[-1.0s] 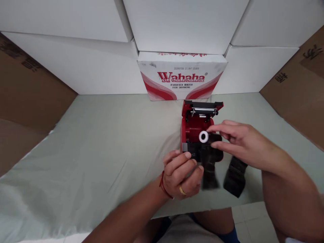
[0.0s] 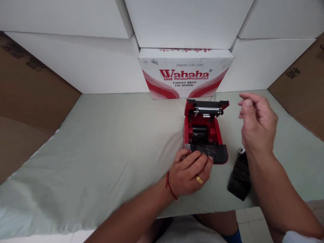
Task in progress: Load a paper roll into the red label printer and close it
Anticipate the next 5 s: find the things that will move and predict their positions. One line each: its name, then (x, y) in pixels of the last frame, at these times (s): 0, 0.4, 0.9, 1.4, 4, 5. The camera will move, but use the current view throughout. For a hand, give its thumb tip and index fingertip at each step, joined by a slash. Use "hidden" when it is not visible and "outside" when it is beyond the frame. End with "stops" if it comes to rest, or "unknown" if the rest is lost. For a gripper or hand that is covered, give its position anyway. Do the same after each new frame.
black paper roll with white core: (200, 133) (200, 133) hidden hidden (231, 176) hidden
left hand: (207, 166)/(214, 163) (208, 165)/(213, 164) (204, 168)/(210, 160) (184, 145)/(187, 137) (181, 126)/(172, 144) (179, 148)/(184, 149)

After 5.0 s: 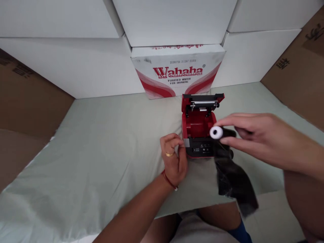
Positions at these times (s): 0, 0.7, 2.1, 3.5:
black paper roll with white core: hidden (196, 130) hidden (249, 194)
left hand: (179, 143)/(184, 144) (211, 163)/(213, 162) (199, 158)/(201, 143) (190, 143)/(179, 108)

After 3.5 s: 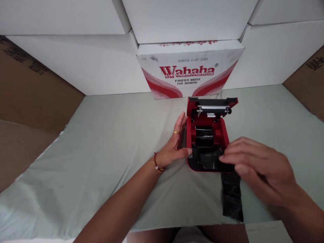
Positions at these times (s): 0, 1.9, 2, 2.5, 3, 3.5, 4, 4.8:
red label printer with black lid: (209, 137) (208, 137) (206, 136) (204, 136) (201, 134) (205, 133) (206, 136) (206, 143)
black paper roll with white core: (232, 189) (257, 166) (229, 142) (206, 132) (199, 137) (199, 137) (199, 137) hidden
left hand: (193, 153)/(184, 112) (189, 137)/(190, 113) (189, 137)/(190, 113) (192, 141)/(190, 114) (201, 165)/(196, 144) (214, 173)/(219, 172) (213, 168)/(218, 173) (190, 152)/(201, 143)
right hand: (229, 163)/(217, 159) (261, 173)/(254, 155) (235, 153)/(230, 138) (207, 131)/(203, 124) (223, 177)/(206, 172) (229, 177)/(215, 170) unknown

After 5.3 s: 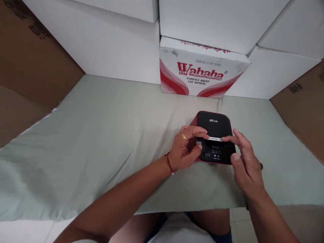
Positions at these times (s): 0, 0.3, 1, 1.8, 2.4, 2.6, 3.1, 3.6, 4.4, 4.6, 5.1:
black paper roll with white core: (260, 167) (260, 167) (260, 167) (260, 167) (260, 167) (260, 167) (260, 167) (253, 172) (234, 166) (226, 163) (219, 176)
black paper roll with white core: hidden hidden hidden (208, 133) (211, 129) (212, 124) (286, 169) (228, 179) stops
left hand: (202, 146)/(206, 132) (202, 146)/(195, 109) (202, 147)/(198, 112) (200, 145)/(197, 112) (201, 144)/(197, 112) (201, 144)/(198, 113) (199, 144)/(198, 113) (199, 144)/(198, 114) (199, 142)/(197, 114) (193, 129)/(194, 124) (209, 165)/(198, 142)
right hand: (230, 154)/(230, 133) (224, 169)/(215, 157) (224, 161)/(217, 163) (210, 133)/(208, 131) (212, 132)/(208, 123) (212, 127)/(211, 121) (285, 169)/(260, 160) (253, 161)/(249, 156) unknown

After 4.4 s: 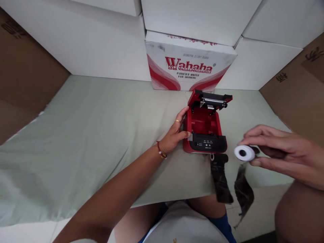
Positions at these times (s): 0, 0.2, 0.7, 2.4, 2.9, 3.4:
black paper roll with white core: (222, 150) (213, 148) (206, 159) (202, 126) hidden hidden
left hand: (192, 134)/(190, 108) (184, 121)/(186, 116) (198, 150)/(189, 133) (212, 160)/(218, 150) (209, 158)/(217, 151) (185, 132)/(193, 119)

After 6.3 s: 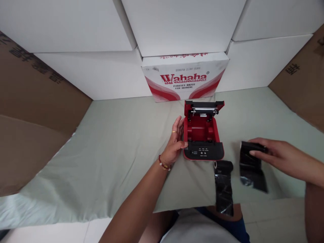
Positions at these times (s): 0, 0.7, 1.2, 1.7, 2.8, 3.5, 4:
black paper roll with white core: hidden (242, 169) (252, 164) stops
black paper roll with white core: (223, 173) (242, 169) (200, 127) (198, 126) (199, 131) (199, 131) hidden
left hand: (188, 143)/(181, 117) (188, 145)/(184, 118) (189, 145)/(185, 119) (189, 145)/(185, 119) (195, 158)/(199, 146) (204, 162)/(212, 157) (205, 164)/(209, 153)

